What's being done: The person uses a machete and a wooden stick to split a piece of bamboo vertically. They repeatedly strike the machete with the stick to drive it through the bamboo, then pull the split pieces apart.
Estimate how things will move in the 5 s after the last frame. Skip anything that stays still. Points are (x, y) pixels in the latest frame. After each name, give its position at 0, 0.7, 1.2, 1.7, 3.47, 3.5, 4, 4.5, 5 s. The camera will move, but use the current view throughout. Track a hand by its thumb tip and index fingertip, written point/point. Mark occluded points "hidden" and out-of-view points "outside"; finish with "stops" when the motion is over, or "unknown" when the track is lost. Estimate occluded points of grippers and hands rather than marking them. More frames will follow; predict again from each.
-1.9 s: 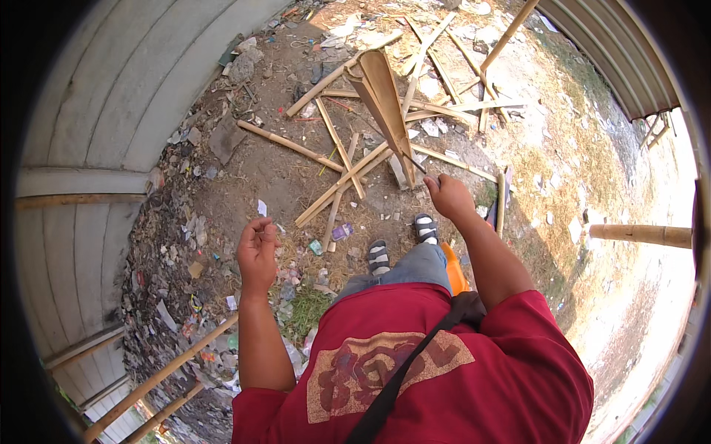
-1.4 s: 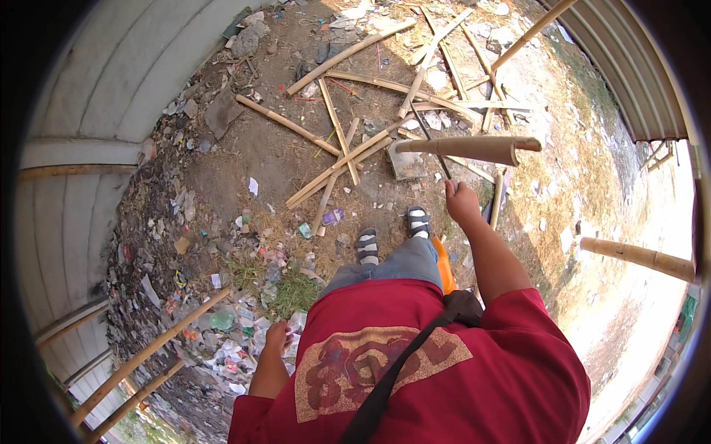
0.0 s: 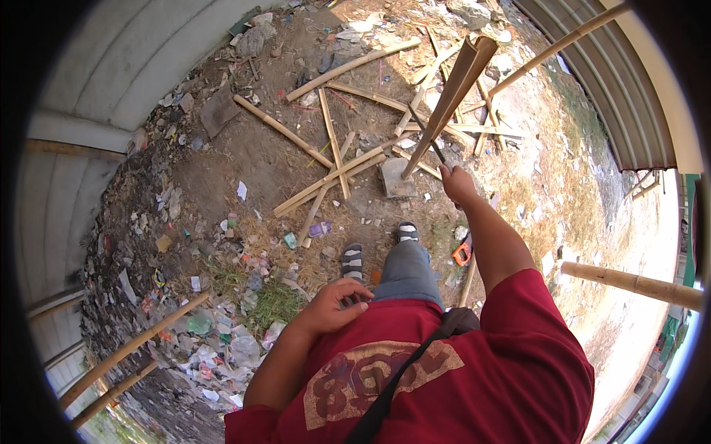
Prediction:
machete: (430, 140) (419, 129) (423, 112) (418, 99) (412, 104) (413, 104) (402, 131) (436, 156) (443, 143)
partly split bamboo piece: (447, 105) (412, 90) (426, 100) (421, 108) (392, 139) (391, 140) (398, 141) (431, 153) (425, 159)
orange plastic stool: (377, 276) (377, 276) (377, 276) (413, 305) hidden hidden hidden hidden hidden
left hand: (360, 309)/(365, 301) (448, 282)/(445, 276) (354, 312)/(352, 309) (421, 332)/(404, 344) (380, 344)/(374, 346) (379, 344)/(373, 345) (328, 314)/(325, 312) (339, 225)/(335, 218) (349, 218)/(343, 212)
right hand: (442, 166)/(449, 178) (441, 150)/(453, 156) (451, 136)/(459, 147) (455, 126)/(459, 135) (417, 110)/(420, 108) (420, 112)/(423, 110) (426, 149)/(434, 147) (453, 176)/(459, 176) (462, 170)/(469, 163)

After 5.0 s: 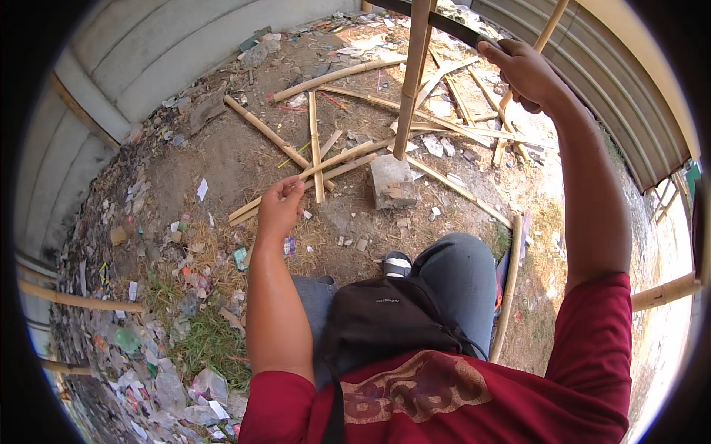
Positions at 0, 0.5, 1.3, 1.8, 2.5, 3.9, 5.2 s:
machete: (435, 20) (449, 13) (454, 8) (440, 41) (441, 52) (437, 49) (412, 112)
partly split bamboo piece: (416, 55) (433, 34) (412, 43) (427, 38) (436, 45) (429, 47) (429, 61)
left hand: (303, 185)/(298, 182) (297, 181)/(293, 178) (288, 185)/(283, 181) (287, 187)/(283, 183) (287, 185)/(287, 184) (286, 182)/(287, 182) (409, 140)/(400, 149)
right hand: (475, 52)/(487, 67) (493, 40)/(506, 66) (495, 35)/(501, 54) (483, 56)/(498, 83) (488, 72)/(497, 96) (484, 73)/(491, 96) (394, 138)/(388, 146)

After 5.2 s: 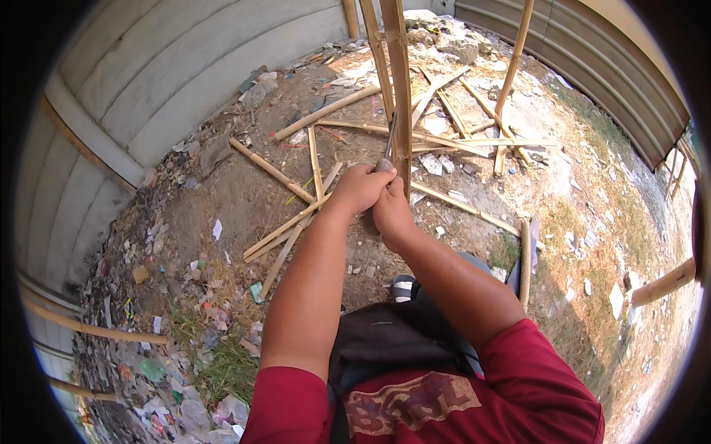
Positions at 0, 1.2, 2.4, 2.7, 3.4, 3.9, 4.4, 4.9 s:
machete: (390, 142) (393, 129) (392, 129) (393, 128) (398, 135) (395, 131) (391, 137) (390, 137)
partly split bamboo piece: (398, 89) (386, 81) (397, 82) (398, 90) (409, 92) (403, 99) (399, 103) (396, 107)
round bamboo stick: (526, 272) (523, 274) (498, 135) (545, 108) (494, 151) (504, 125) (531, 101) (528, 197)
left hand: (390, 170)/(386, 179) (355, 176)/(342, 174) (357, 166)/(349, 169) (361, 164)/(351, 170) (362, 168)/(353, 171) (368, 165)/(358, 171) (362, 170)/(352, 177) (356, 175)/(348, 176)
right hand: (373, 171)/(373, 179) (511, 320)/(523, 318) (527, 179)/(525, 156) (543, 148)/(545, 118) (518, 177)/(515, 154) (525, 163)/(522, 136) (535, 139)/(529, 112) (536, 234)/(540, 219)

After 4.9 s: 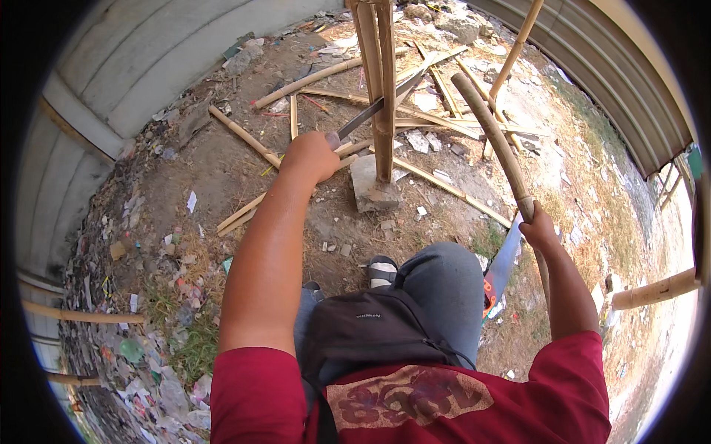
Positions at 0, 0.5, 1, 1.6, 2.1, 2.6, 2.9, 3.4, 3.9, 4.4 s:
partly split bamboo piece: (381, 78) (382, 72) (382, 80) (374, 76) (380, 65) (375, 63) (377, 74) (379, 69) (390, 73) (387, 78)
round bamboo stick: (518, 186) (469, 265) (455, 264) (463, 267) (585, 158) (480, 169) (614, 147) (522, 130) (492, 161) (565, 128)
left hand: (332, 149)/(323, 150) (332, 153)/(322, 155) (335, 146)/(325, 150) (332, 154)/(322, 154) (335, 144)/(324, 147) (334, 134)/(322, 145) (333, 136)/(321, 145) (334, 143)/(324, 149) (347, 142)/(336, 149) (344, 147)/(332, 154)
right hand: (522, 226)/(529, 211) (468, 304)/(481, 295) (455, 357)/(473, 351) (468, 354)/(478, 349) (565, 274)/(573, 267) (521, 273)/(525, 260) (575, 227)/(583, 214) (559, 244)/(565, 226) (538, 244)/(540, 225) (544, 217)/(551, 204)

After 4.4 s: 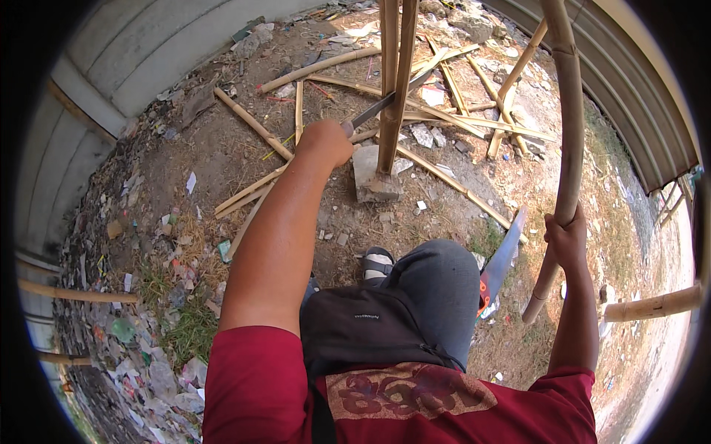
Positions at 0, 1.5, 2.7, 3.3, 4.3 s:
machete: (383, 102) (386, 110) (380, 117) (376, 121) (376, 126)
round bamboo stick: (572, 133) (530, 148) (503, 156) (482, 180) (483, 186)
left hand: (348, 134)/(335, 141) (351, 143)/(338, 147) (355, 144)/(342, 147) (351, 158)/(335, 150) (343, 161)/(334, 156)
right hand: (545, 220)/(553, 208) (522, 230)/(530, 214) (523, 250)/(527, 236) (506, 240)/(509, 226) (506, 251)/(508, 237)

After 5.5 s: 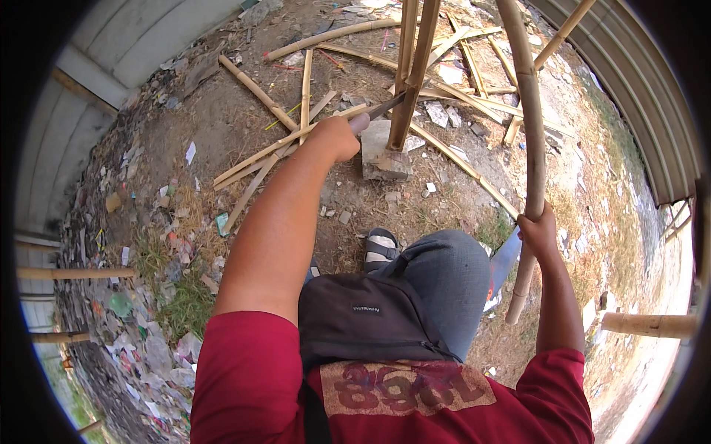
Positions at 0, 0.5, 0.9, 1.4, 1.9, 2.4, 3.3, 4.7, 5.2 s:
machete: (386, 107) (378, 113) (383, 121) (381, 124) (380, 136) (381, 137) (381, 141) stops
partly split bamboo piece: (411, 61) (400, 63) (417, 67) (412, 74) (414, 64) (417, 77) (405, 75) (404, 81) (405, 81)
round bamboo stick: (533, 128) (581, 134) (473, 181) (610, 134) (483, 187) (533, 147) (463, 211) (488, 168) (500, 167)
left hand: (352, 140)/(339, 137) (339, 153)/(334, 148) (347, 155)/(342, 149) (347, 161)/(341, 154) (352, 165)/(345, 165) (348, 173)/(345, 166) (350, 176)/(346, 171) (348, 185)/(342, 181) (349, 184)/(344, 179)
right hand: (517, 221)/(524, 210) (562, 211)/(567, 200) (490, 244)/(494, 234) (564, 191)/(570, 188) (494, 257)/(500, 249) (509, 220)/(517, 212) (472, 253)/(480, 245) (482, 249)/(489, 242) (499, 247)/(504, 239)

